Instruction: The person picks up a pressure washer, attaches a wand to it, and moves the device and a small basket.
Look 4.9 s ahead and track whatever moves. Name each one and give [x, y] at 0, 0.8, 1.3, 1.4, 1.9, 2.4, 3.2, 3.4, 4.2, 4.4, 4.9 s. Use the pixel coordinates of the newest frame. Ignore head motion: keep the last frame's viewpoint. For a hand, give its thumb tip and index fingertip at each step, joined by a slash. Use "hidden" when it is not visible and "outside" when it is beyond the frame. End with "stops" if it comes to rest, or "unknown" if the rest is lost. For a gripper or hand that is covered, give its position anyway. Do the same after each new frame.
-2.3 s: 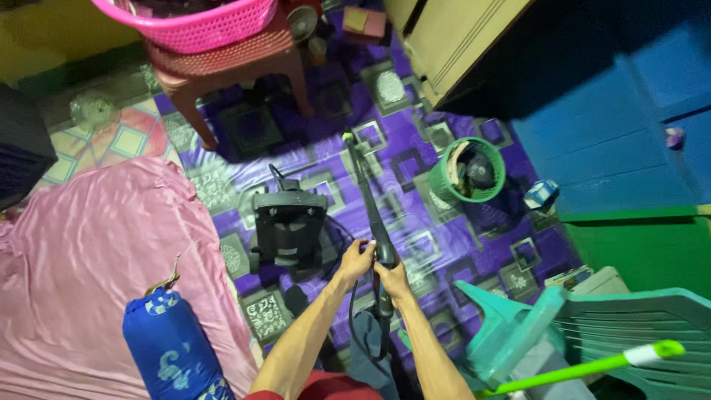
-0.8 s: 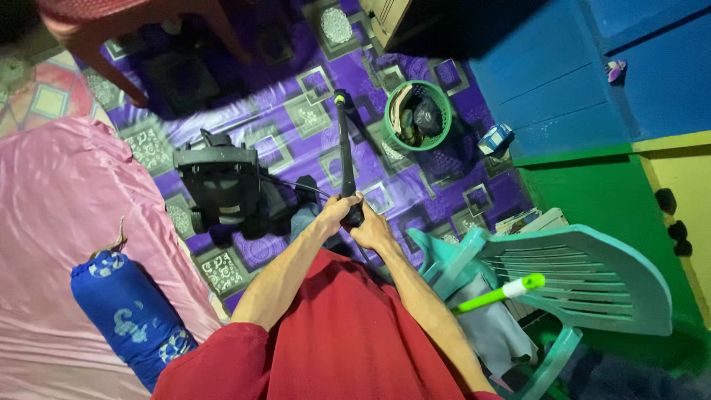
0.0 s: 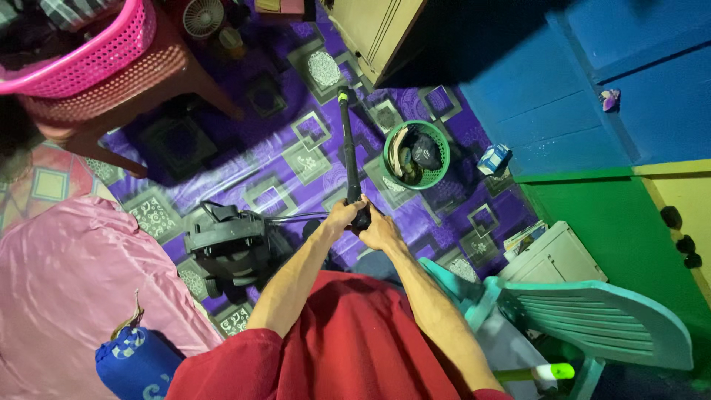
black pressure washer spray wand: [351, 164] [352, 145] [355, 176] [355, 175] [354, 161] [355, 122] [357, 145] [356, 165] [341, 135] [339, 119] [339, 122]
left hand: [363, 201]/[361, 205] [370, 178]/[366, 184] [375, 230]/[371, 233] [373, 230]/[369, 233] [375, 213]/[364, 214] [374, 153]/[366, 165] [386, 189]/[383, 191] [389, 222]/[374, 215] [364, 184]/[343, 184] [361, 161]/[338, 163] [358, 161]/[340, 165]
right hand: [357, 232]/[366, 192] [356, 207]/[367, 165] [367, 257]/[371, 212] [366, 256]/[372, 212] [364, 236]/[372, 195] [361, 178]/[366, 160] [376, 213]/[381, 176] [378, 242]/[383, 196] [358, 204]/[361, 163] [355, 185]/[360, 148] [346, 187]/[354, 144]

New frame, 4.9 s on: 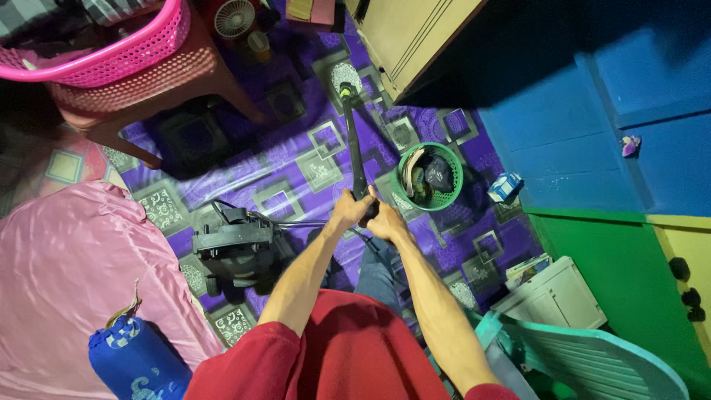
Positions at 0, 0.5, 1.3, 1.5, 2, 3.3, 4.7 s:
black pressure washer spray wand: [357, 158] [369, 195] [391, 140] [391, 116] [384, 94] [410, 130] [397, 113]
left hand: [373, 197]/[354, 197] [391, 254]/[376, 255] [414, 190]/[404, 187] [411, 161]/[393, 165] [400, 136]/[385, 142] [424, 183]/[403, 186] [410, 164]/[390, 166]
right hand: [359, 225]/[371, 182] [379, 278]/[388, 234] [406, 210]/[413, 172] [405, 181]/[412, 142] [399, 157]/[402, 117] [415, 195]/[428, 158] [405, 179]/[413, 134]

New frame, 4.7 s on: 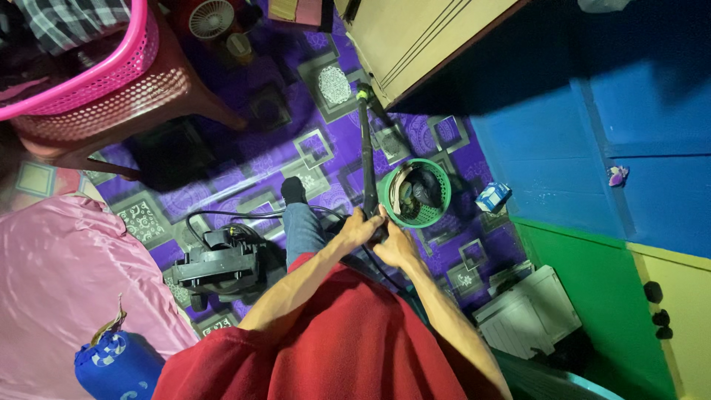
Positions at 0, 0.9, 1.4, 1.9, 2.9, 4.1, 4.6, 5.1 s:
black pressure washer spray wand: [368, 166] [358, 152] [350, 140] [345, 179] [318, 341] [310, 299] [309, 342] [316, 325]
left hand: [380, 217]/[362, 212] [371, 205]/[354, 200] [363, 186]/[349, 187] [364, 220]/[362, 227] [344, 383]/[344, 378] [330, 335]/[328, 335] [340, 389]/[339, 383] [336, 381]/[334, 371]
right hand: [373, 242]/[382, 196] [362, 230]/[372, 188] [357, 215]/[364, 172] [359, 260]/[365, 216] outside/[342, 380] [323, 385]/[329, 335] outside/[334, 383] outside/[335, 371]

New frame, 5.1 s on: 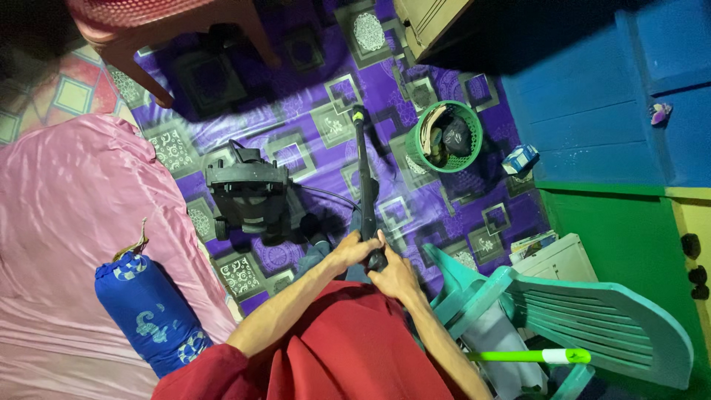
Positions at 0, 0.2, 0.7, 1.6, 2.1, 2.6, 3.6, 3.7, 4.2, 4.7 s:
black pressure washer spray wand: [366, 187] [365, 174] [366, 150] [385, 201] [389, 152] [382, 175] [358, 206] [355, 216] [341, 277] [337, 319]
left hand: [380, 243]/[375, 245] [377, 225]/[371, 224] [374, 200]/[361, 204] [397, 263]/[377, 255] [395, 200]/[386, 198] [388, 229]/[380, 229] [368, 247]/[367, 250] [364, 256]/[361, 259] [353, 323]/[350, 327] [356, 393]/[350, 373]
right hand: [369, 274]/[382, 229] [365, 255]/[379, 212] [362, 226]/[376, 185] [387, 288]/[401, 243] [381, 221]/[400, 184] [375, 254]/[396, 209] [364, 281]/[371, 236] [357, 292]/[368, 245] [346, 361]/[355, 311] outside/[357, 375]

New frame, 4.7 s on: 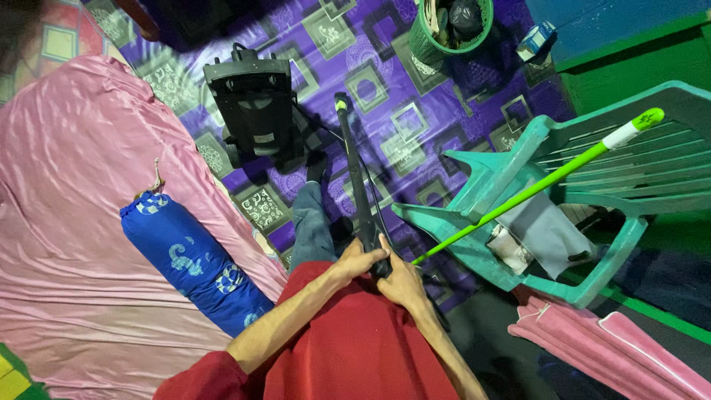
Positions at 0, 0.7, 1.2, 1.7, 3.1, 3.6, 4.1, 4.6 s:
black pressure washer spray wand: [358, 186] [348, 112] [346, 137] [351, 170] [321, 32] [343, 80] [346, 48] [351, 19]
left hand: [385, 252]/[377, 242] [372, 168]/[361, 170] [372, 200]/[365, 206] [383, 237]/[366, 230] [352, 87]/[349, 93] [369, 149]/[360, 160] [367, 114]/[359, 126] [367, 79]/[358, 92]
right hand: [382, 281]/[384, 234] [362, 192]/[369, 153] [362, 223]/[370, 181] [366, 263]/[380, 219] [347, 114]/[348, 71] [354, 168]/[367, 125] [355, 134]/[366, 94] [357, 99]/[369, 60]

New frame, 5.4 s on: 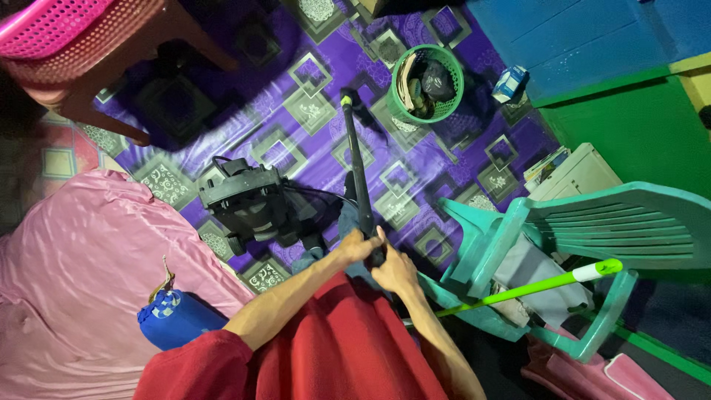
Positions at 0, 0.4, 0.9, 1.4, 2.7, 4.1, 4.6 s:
black pressure washer spray wand: [359, 178] [358, 136] [354, 145] [360, 205] [318, 206] [350, 315] [327, 261]
left hand: [383, 241]/[361, 241] [375, 183]/[363, 182] [365, 198]/[348, 202] [387, 265]/[377, 270] [333, 242]/[327, 244] [373, 368]/[364, 368] [349, 299]/[342, 307]
right hand: [374, 267]/[381, 225] [364, 213]/[375, 176] [359, 228]/[369, 189] [385, 299]/[388, 251] [330, 286]/[336, 240] outside/[373, 363] [338, 341]/[349, 293]

